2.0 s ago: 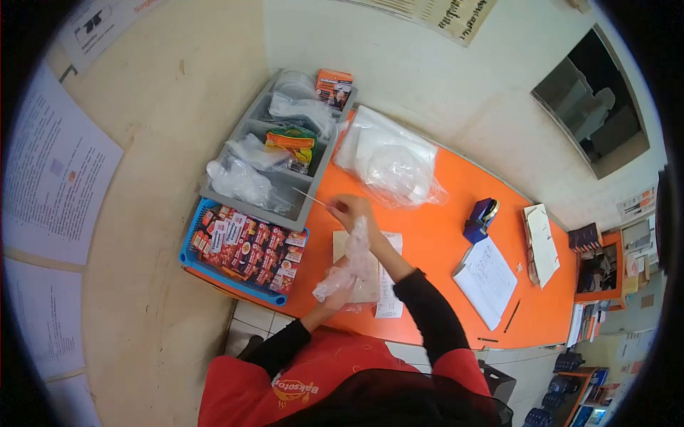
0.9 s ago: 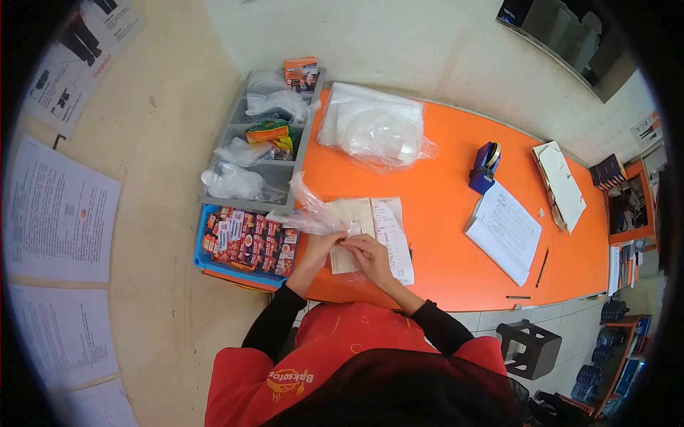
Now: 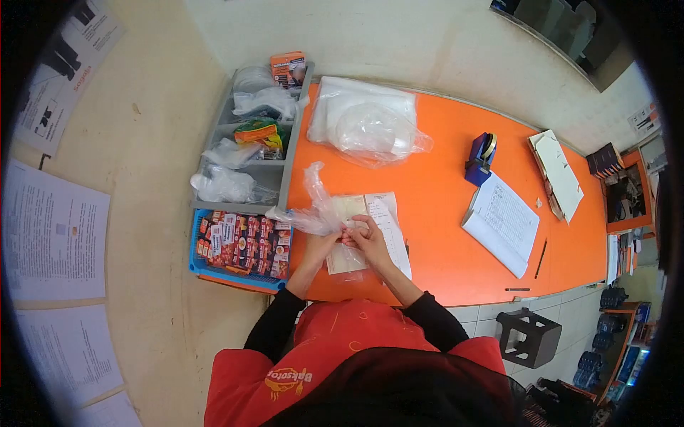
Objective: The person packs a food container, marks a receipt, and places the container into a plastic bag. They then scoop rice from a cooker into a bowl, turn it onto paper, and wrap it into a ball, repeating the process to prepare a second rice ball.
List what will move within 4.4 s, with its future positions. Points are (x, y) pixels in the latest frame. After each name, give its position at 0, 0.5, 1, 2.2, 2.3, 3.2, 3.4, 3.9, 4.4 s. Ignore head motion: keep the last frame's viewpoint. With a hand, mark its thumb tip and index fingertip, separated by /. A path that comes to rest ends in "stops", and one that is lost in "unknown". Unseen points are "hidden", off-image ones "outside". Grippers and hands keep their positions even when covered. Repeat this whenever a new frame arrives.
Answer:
food box in a clear plastic bag: (343, 231) (344, 233) (348, 201) (347, 200) (347, 200) (347, 200) (347, 200) (346, 194) (350, 197)
white paper receipt: (388, 235) (388, 235) (395, 238) (416, 236) (416, 236) (416, 236) (413, 236) (355, 237) (366, 241)
left hand: (341, 231)/(341, 224) (343, 238)/(334, 224) (348, 205)/(341, 189) (483, 173)/(480, 174) (475, 174)/(471, 175) (397, 201)/(394, 201) (395, 204)/(398, 207) (322, 214)/(313, 211) (333, 222)/(330, 216)
right hand: (350, 229)/(353, 222) (361, 222)/(358, 221) (396, 227)/(391, 215) (480, 217)/(480, 221) (478, 214)/(478, 218) (431, 213)/(441, 213) (432, 216)/(442, 218) (373, 220)/(378, 222) (377, 222)/(379, 208)

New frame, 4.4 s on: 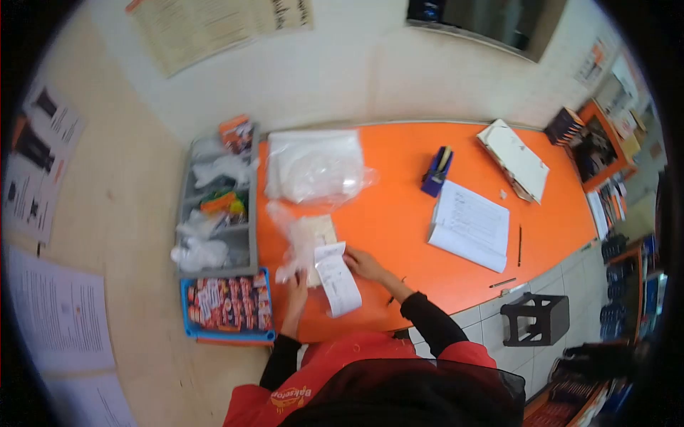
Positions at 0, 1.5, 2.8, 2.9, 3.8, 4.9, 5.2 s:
dark gray plastic stool: (535, 319) (535, 319) (546, 322) (549, 324) hidden hidden hidden
left hand: (303, 270)/(300, 264) (533, 270)/(538, 250) (576, 328)/(574, 326) (580, 337)/(579, 336) unknown
right hand: (343, 260)/(343, 247) (470, 417)/(471, 417) (494, 409)/(492, 411) (489, 420)/(485, 422) (588, 391)/(588, 391) (610, 319)/(608, 319) (609, 313)/(608, 312)

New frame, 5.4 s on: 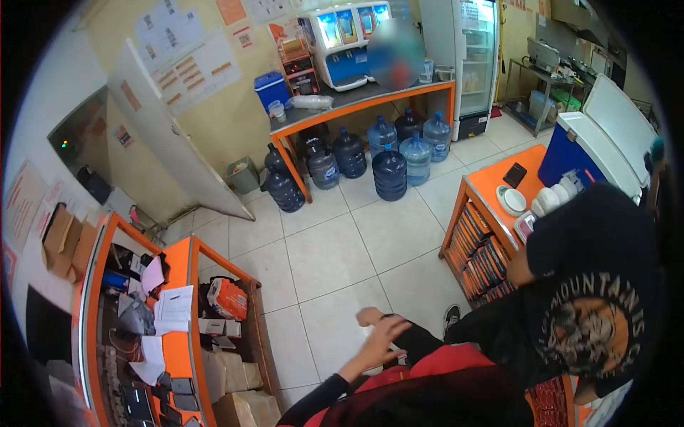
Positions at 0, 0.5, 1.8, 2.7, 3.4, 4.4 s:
left hand: (405, 350)/(409, 324) (404, 207)/(414, 189) (471, 105)/(471, 106) (539, 119)/(536, 119) (598, 150)/(597, 152) unknown
right hand: (361, 324)/(360, 323) (372, 199)/(372, 199) (485, 184)/(484, 191) (584, 126)/(584, 129) (625, 150)/(626, 153) unknown

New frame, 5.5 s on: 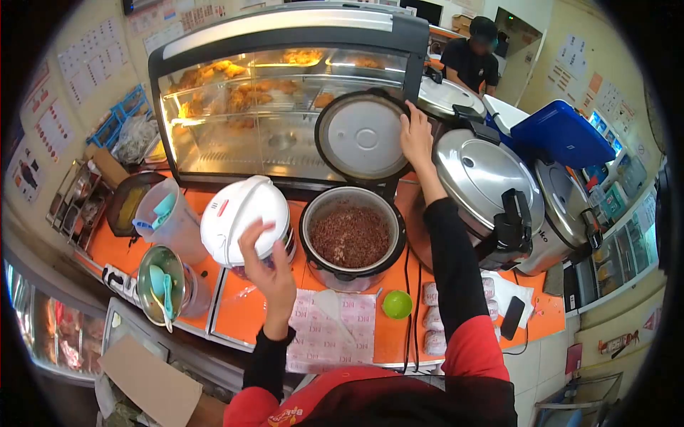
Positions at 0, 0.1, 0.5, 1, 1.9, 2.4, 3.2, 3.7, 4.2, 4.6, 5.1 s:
small green bowl: (397, 304) (397, 304) (397, 304) (407, 301) (345, 298) (339, 298) (334, 297) (329, 294) (322, 294) stops
white plastic rice paddle: (333, 312) (333, 312) (331, 305) (373, 345) (366, 262) (361, 216) (365, 223) (372, 216) (369, 251) (359, 240) (348, 247)
left hand: (278, 241)/(267, 227) (287, 276)/(285, 270) (358, 314)/(359, 310) (396, 294)/(405, 286) (321, 285)/(343, 283) (314, 288)/(335, 282) (311, 284)/(328, 277) (304, 284)/(326, 277) (297, 284)/(318, 275) stops
right hand: (403, 118)/(410, 105) (401, 120)/(410, 103) (352, 332)/(352, 319) (378, 348)/(379, 342) (357, 215)/(361, 216) (364, 209)/(367, 208) (356, 225)/(369, 223) (372, 216)/(376, 216) (370, 247)/(378, 241) (362, 239)/(372, 232) (345, 249)/(352, 245)

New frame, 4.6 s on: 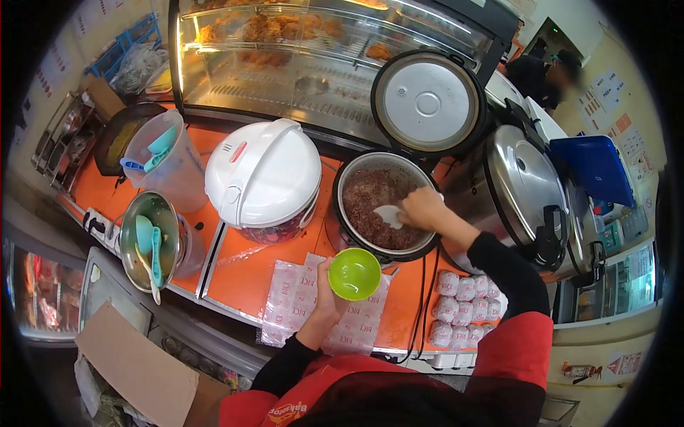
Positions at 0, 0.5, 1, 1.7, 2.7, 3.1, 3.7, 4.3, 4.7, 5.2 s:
small green bowl: (354, 274) (354, 272) (338, 249) (400, 184) (341, 255) (336, 249) (364, 205) (379, 192) stops
white plastic rice paddle: (392, 216) (383, 222) (404, 201) (403, 189) (369, 222) (365, 218) (411, 182) (415, 183) (393, 180) (385, 193)
molded portion of red rice: hidden hidden hidden hidden (341, 256) (335, 250) (371, 207) (387, 188) (386, 188) (379, 188)
left hand: (329, 258)/(353, 252) (327, 257)/(354, 254) (306, 245)/(337, 234) (391, 163)/(401, 167) (313, 244)/(339, 237) (307, 240)/(334, 231) (352, 199)/(354, 188) (372, 174)/(378, 175) (369, 179)/(373, 176) (367, 182)/(374, 177)
right hand: (403, 217)/(414, 211) (387, 226)/(393, 223) (414, 202)/(414, 205) (450, 217)/(447, 204) (386, 227)/(390, 221) (382, 225)/(380, 221) (436, 202)/(428, 192) (450, 210)/(457, 213) (429, 207)/(424, 211) (420, 218)/(419, 223)

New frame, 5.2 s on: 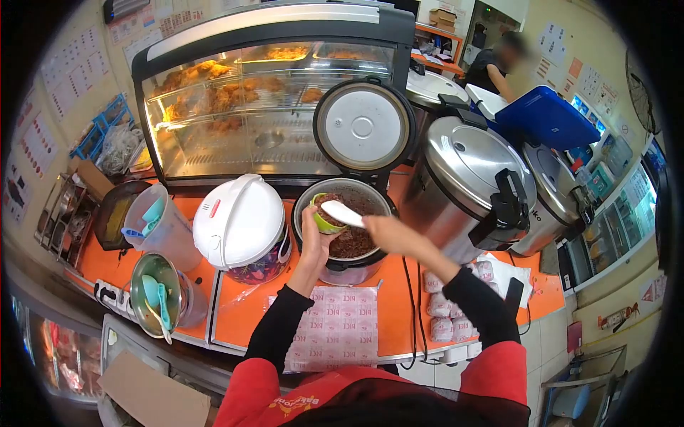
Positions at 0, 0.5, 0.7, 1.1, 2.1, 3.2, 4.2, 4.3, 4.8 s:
small green bowl: (328, 213) (317, 206) (303, 215) (355, 306) (400, 310) (399, 293) stops
white plastic rice paddle: (346, 215) (350, 192) (344, 218) stops
molded portion of red rice: (328, 209) (318, 202) (303, 212) (356, 306) (336, 330) (338, 319) stops
left hand: (315, 206)/(323, 201) (302, 203)/(303, 196) (283, 225)/(294, 210) (324, 325)/(309, 302) (326, 362)/(321, 354) (310, 322)/(307, 320) (305, 325)/(300, 313) (303, 318)/(304, 311) (339, 349)/(343, 335)
right hand: (364, 222)/(369, 228) (366, 203)/(364, 215) (343, 238)/(346, 206) (376, 309)/(350, 297) (388, 314)/(412, 302) (369, 326)/(370, 320) (348, 322)/(349, 304) (352, 311)/(347, 291) (345, 309)/(345, 304)

